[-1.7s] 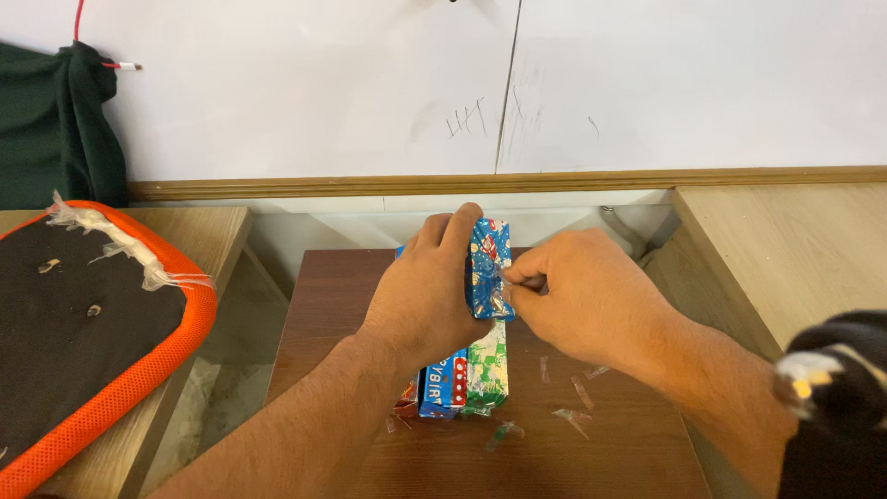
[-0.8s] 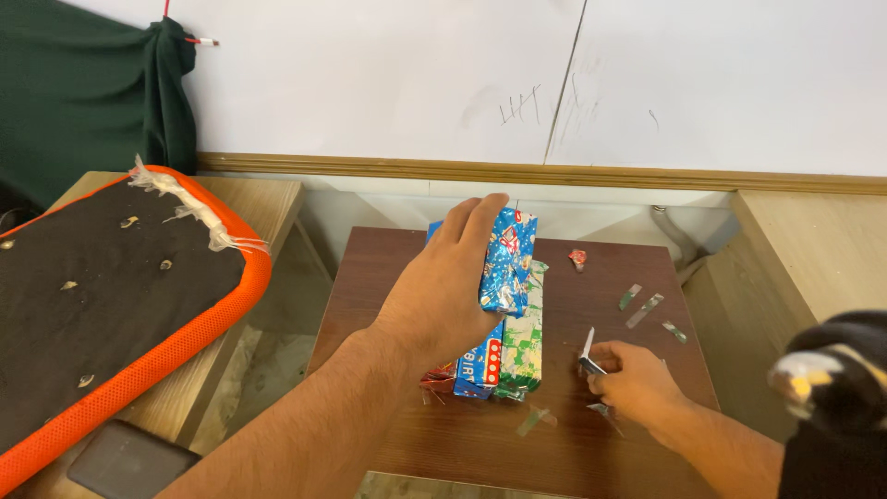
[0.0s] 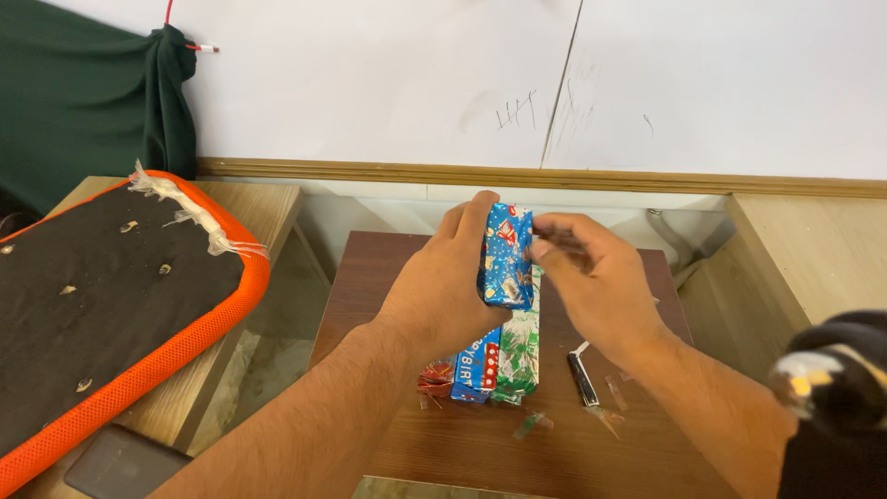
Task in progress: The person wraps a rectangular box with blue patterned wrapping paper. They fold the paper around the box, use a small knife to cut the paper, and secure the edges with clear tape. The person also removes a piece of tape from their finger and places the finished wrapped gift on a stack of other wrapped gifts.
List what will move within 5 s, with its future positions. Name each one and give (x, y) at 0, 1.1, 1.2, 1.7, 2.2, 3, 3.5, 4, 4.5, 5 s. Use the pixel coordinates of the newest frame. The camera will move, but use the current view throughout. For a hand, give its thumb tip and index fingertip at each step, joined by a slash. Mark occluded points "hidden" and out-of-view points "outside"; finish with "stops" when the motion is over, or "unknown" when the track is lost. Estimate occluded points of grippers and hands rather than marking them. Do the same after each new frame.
box wrapped in blue patterned paper: (503, 259) (491, 252) (491, 252) (489, 248) (488, 247) (483, 244) (484, 243) (485, 243) (493, 247) (504, 260)
left hand: (503, 311)/(489, 198) (502, 310)/(470, 183) (498, 311)/(464, 181) (501, 309)/(464, 183) (502, 309)/(464, 178) (501, 306)/(459, 180) (500, 304)/(458, 180) (500, 305)/(461, 179) (498, 307)/(473, 180) (516, 313)/(490, 198)
right hand: (540, 252)/(533, 232) (503, 253)/(499, 238) (500, 253)/(497, 242) (500, 248)/(494, 241) (499, 245)/(493, 236) (494, 244)/(493, 240) (495, 246)/(495, 244) (499, 245)/(495, 238) (587, 279)/(576, 273) (576, 361)/(598, 363)

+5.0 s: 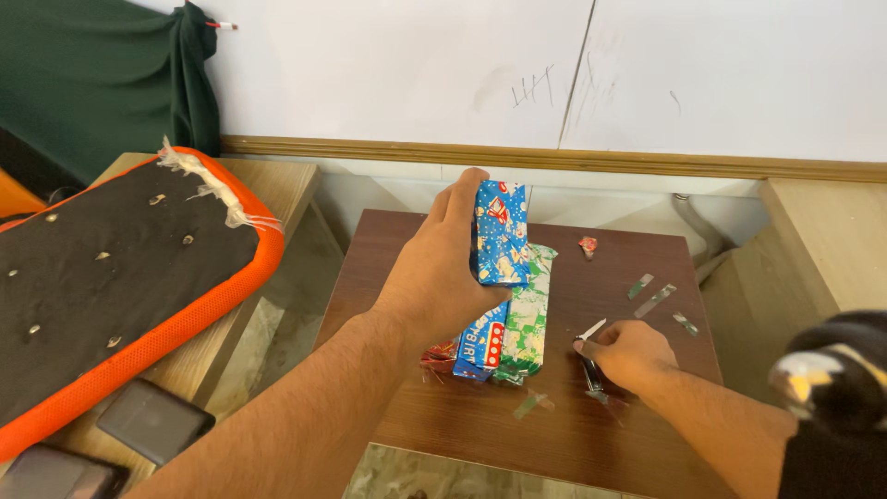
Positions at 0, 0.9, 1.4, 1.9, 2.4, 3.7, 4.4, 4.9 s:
box wrapped in blue patterned paper: (496, 238) (512, 239) (499, 230) (496, 219) stops
small metal folding knife: (590, 366) (636, 243) (552, 260) (536, 250) (534, 243) (526, 242) (534, 235) (525, 203)
left hand: (506, 292)/(483, 175) (539, 296)/(484, 171) (535, 277)/(476, 166) (523, 267)/(476, 161) (540, 274)/(482, 163) (532, 276)/(477, 168) (531, 272)/(477, 167) (520, 281)/(474, 166)
right hand: (577, 347)/(601, 351) (587, 233)/(574, 234) (525, 223)/(539, 260) (532, 221)/(549, 251) (537, 217)/(557, 249) (535, 208)/(545, 238) (548, 204)/(535, 236) (532, 216)/(528, 227)

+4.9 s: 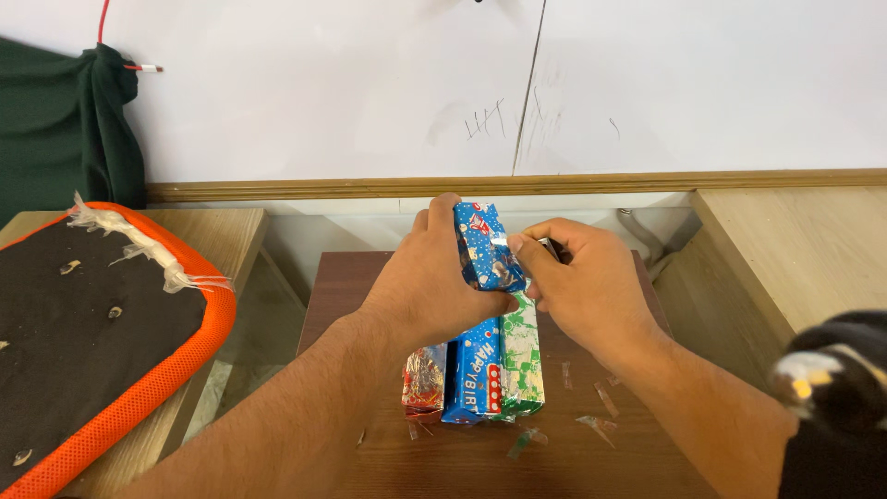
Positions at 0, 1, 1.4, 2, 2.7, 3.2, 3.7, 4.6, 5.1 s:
box wrapped in blue patterned paper: (482, 251) (474, 275) (479, 260) (480, 260) (479, 258) (478, 250) (461, 267) (465, 272) (471, 280)
small metal folding knife: (549, 249) (548, 263) (542, 253) (563, 270) (547, 253) (550, 251) (517, 289) stops
left hand: (513, 312)/(451, 199) (477, 239)/(450, 215) (515, 322)/(449, 204) (502, 318)/(449, 209) (505, 320)/(449, 210) (483, 305)/(455, 193) (454, 323)/(471, 212) (460, 330)/(484, 217) (465, 336)/(481, 225)
right hand: (516, 245)/(510, 255) (516, 254)/(501, 239) (502, 257)/(511, 258) (536, 225)/(506, 230) (519, 267)/(512, 254) (516, 255)/(515, 250) (505, 288)/(498, 277) (505, 298)/(489, 289) (505, 301)/(496, 295)

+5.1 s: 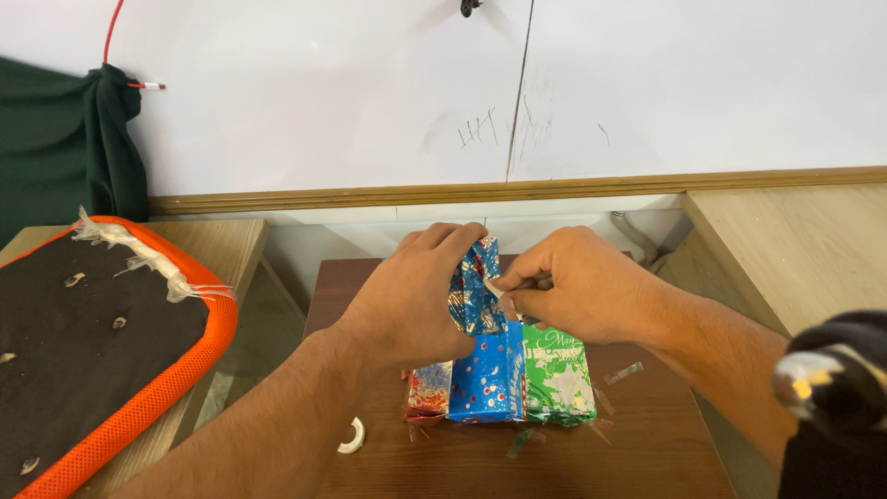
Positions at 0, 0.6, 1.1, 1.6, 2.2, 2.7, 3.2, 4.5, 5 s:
box wrapped in blue patterned paper: (468, 284) (466, 269) (462, 268) (475, 260) (482, 252) (494, 248) (472, 221) (480, 219) (480, 225)
small metal folding knife: (510, 295) (505, 289) (529, 256) (540, 254) (571, 253) (577, 240) (544, 230) stops
left hand: (464, 340)/(477, 230) (463, 323)/(467, 214) (459, 327)/(460, 216) (471, 310)/(484, 202) (488, 309)/(471, 195) (502, 304)/(484, 184) (499, 278)/(438, 162) (493, 270)/(465, 151) (496, 281)/(470, 159)
right hand: (502, 304)/(493, 298) (491, 292)/(494, 285) (509, 268)/(510, 264) (480, 267)/(501, 274) (515, 271)/(514, 246) (525, 241)/(513, 235) (542, 221)/(532, 240) (523, 233)/(516, 250) (521, 221)/(515, 245)

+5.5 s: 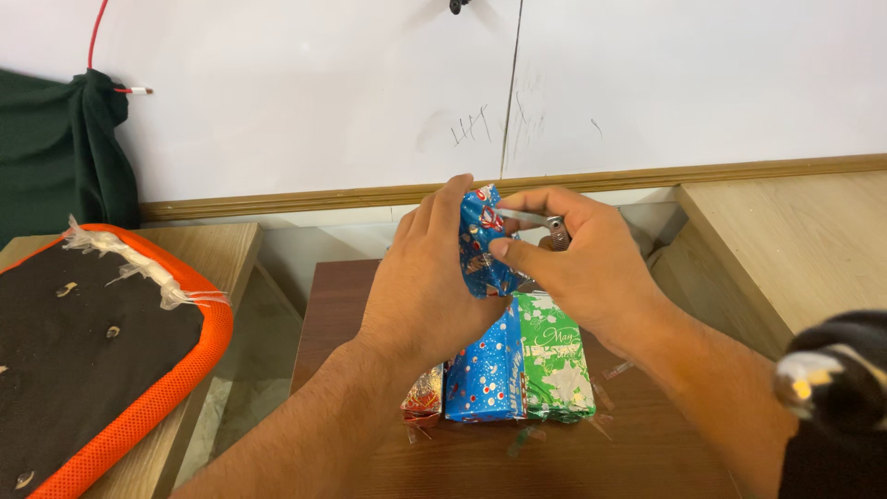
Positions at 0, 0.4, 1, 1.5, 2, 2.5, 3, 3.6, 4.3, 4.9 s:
box wrapped in blue patterned paper: (480, 244) (476, 226) (474, 233) (470, 232) (493, 252) (483, 252) (476, 251) (483, 258) (484, 264) (484, 268)
small metal folding knife: (553, 229) (527, 252) (558, 258) (564, 236) (587, 221) (536, 221) (552, 237) (553, 232) (561, 243) (560, 245)
left hand: (504, 296)/(466, 172) (498, 284)/(465, 166) (500, 261)/(463, 203) (472, 269)/(471, 196) (535, 308)/(482, 212) (527, 308)/(461, 173) (513, 304)/(465, 170) (534, 306)/(486, 169) (525, 314)/(474, 185) (529, 316)/(472, 191)
right hand: (497, 249)/(498, 214) (503, 249)/(488, 231) (516, 255)/(512, 242) (505, 236)/(517, 228) (535, 221)/(552, 201) (541, 211)/(533, 225) (520, 227)/(520, 248) (529, 220)/(521, 239) (531, 229)/(525, 254) (528, 231)/(522, 249)

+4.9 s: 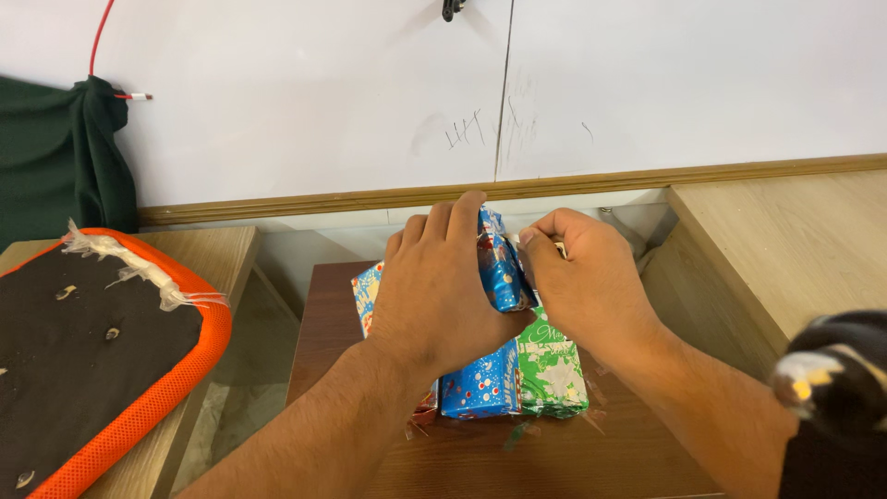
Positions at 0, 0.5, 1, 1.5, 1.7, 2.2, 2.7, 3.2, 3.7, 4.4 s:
box wrapped in blue patterned paper: (482, 270) (487, 277) (514, 337) (489, 300) (483, 304) (480, 298) (487, 287) (492, 263) (464, 239) (462, 235)
small metal folding knife: (557, 247) (558, 249) (592, 246) (570, 247) (574, 240) (576, 247) (574, 263) (565, 278) (544, 264) (550, 300)
left hand: (527, 317)/(470, 194) (543, 317)/(474, 203) (564, 385)/(509, 268) (529, 345)/(491, 226) (512, 352)/(486, 229) (512, 346)/(484, 222) (518, 339)/(475, 211) (540, 320)/(452, 203) (511, 285)/(414, 177) (506, 273)/(421, 165)
right hand: (525, 234)/(519, 251) (530, 236)/(524, 256) (569, 208)/(561, 224) (521, 247)/(526, 238) (522, 240)/(531, 227) (526, 246)/(541, 234) (526, 257)/(533, 240) (534, 240)/(520, 233) (513, 260)/(509, 263) (513, 258)/(513, 257)

